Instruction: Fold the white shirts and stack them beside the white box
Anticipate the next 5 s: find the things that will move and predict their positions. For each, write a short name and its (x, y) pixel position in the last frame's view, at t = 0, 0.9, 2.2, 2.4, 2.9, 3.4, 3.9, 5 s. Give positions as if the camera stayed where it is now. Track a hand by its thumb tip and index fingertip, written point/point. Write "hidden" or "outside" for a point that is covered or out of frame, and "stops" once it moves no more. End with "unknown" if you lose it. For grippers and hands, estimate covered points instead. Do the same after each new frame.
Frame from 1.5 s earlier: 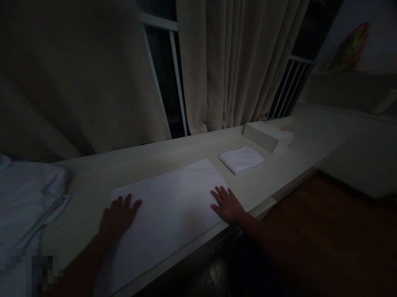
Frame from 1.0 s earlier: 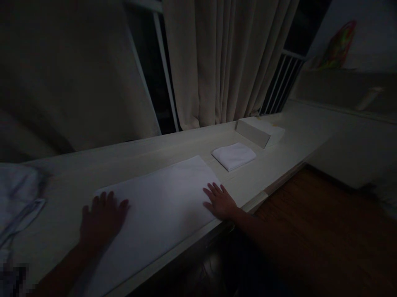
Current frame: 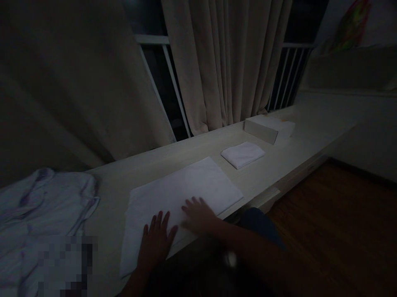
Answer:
white T-shirt: (177, 202) (177, 202) (179, 212) (173, 213) (164, 204) (180, 214) (176, 205) (174, 205)
left hand: (174, 230)/(169, 214) (151, 273)/(148, 251) (85, 292)/(92, 275) (44, 262)/(44, 251) (39, 188)/(42, 182) (137, 199)/(133, 197) (189, 221)/(187, 206) (173, 229)/(170, 229)
right hand: (183, 225)/(183, 208) (239, 215)/(232, 198) (252, 189)/(246, 184) (249, 163)/(247, 154) (229, 128)/(230, 119) (212, 167)/(212, 160) (205, 195)/(202, 187) (206, 209)/(199, 203)

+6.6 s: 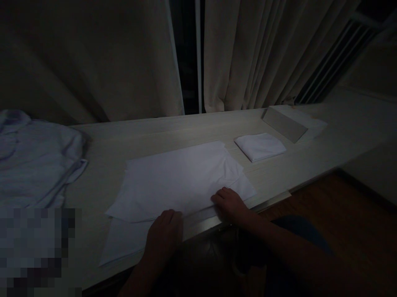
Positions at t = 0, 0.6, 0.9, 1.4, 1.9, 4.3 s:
white T-shirt: (178, 191) (178, 191) (178, 191) (178, 191) (178, 191) (168, 202)
left hand: (178, 222)/(182, 218) (184, 221)/(182, 220) (194, 218)/(197, 200) (199, 221)/(197, 199) (199, 220)/(197, 200) unknown
right hand: (218, 205)/(215, 203) (211, 209)/(216, 205) (197, 226)/(193, 206) (214, 211)/(216, 191) (216, 191)/(218, 182) (119, 178)/(115, 178)

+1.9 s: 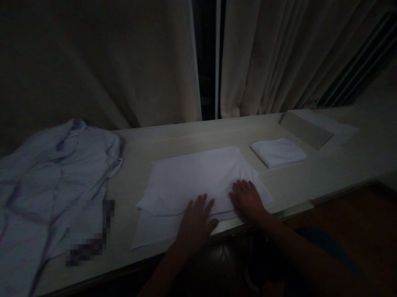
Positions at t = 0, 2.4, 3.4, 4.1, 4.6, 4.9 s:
right hand: (231, 194)/(233, 186) (147, 176)/(144, 176) (151, 180)/(147, 175) (149, 183)/(145, 176) (147, 207)/(147, 192) (147, 208)/(148, 193)

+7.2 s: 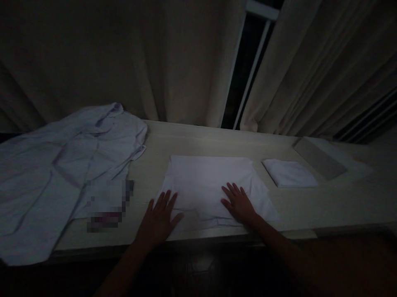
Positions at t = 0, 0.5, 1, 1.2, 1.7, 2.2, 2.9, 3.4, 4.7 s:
white T-shirt: (210, 190) (210, 190) (210, 190) (207, 190) (208, 185) (211, 188) (211, 189) (214, 189) (219, 186)
left hand: (181, 215)/(177, 196) (174, 217)/(177, 202) (179, 215)/(183, 206) (232, 209)/(233, 195) (256, 217)/(256, 202) stops
right hand: (225, 201)/(224, 188) (229, 200)/(229, 188) (268, 191)/(264, 184) (279, 193)/(278, 189) (272, 191)/(272, 191) (272, 187)/(272, 190) (270, 188)/(272, 190) (275, 187)/(271, 191) (274, 193)/(271, 188)

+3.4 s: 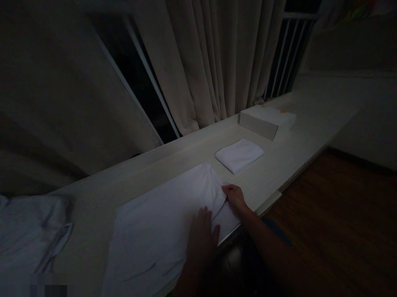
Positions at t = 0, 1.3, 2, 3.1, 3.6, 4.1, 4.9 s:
white T-shirt: (167, 227) (166, 224) (184, 214) (184, 212) (183, 214) (182, 213) (178, 222)
left hand: (217, 227)/(212, 212) (215, 228)/(211, 213) (206, 167)/(210, 165) (208, 167)/(209, 168) (208, 167)/(209, 168) (210, 166)/(208, 165) (215, 171)/(208, 161)
right hand: (223, 186)/(223, 190) (225, 192)/(223, 186) (226, 188)/(228, 186) (223, 185)/(225, 184) (225, 187)/(224, 190) (229, 187)/(227, 186) (219, 211)/(224, 191)

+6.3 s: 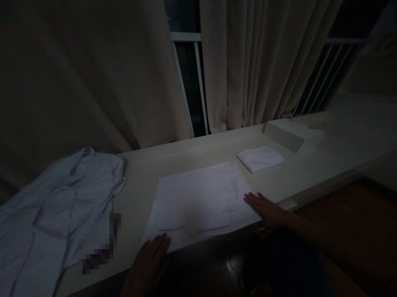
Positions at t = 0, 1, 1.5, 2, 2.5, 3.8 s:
white T-shirt: (198, 202) (198, 202) (198, 202) (196, 209) (202, 208) (203, 213)
left hand: (165, 260)/(171, 242) (200, 242)/(206, 232) (189, 245)/(202, 233) (191, 250)/(203, 237) (147, 261)/(162, 239) unknown
right hand: (258, 226)/(246, 200) (215, 221)/(213, 217) (245, 224)/(234, 217) (266, 215)/(249, 202) (267, 214)/(250, 202) (263, 210)/(253, 207)

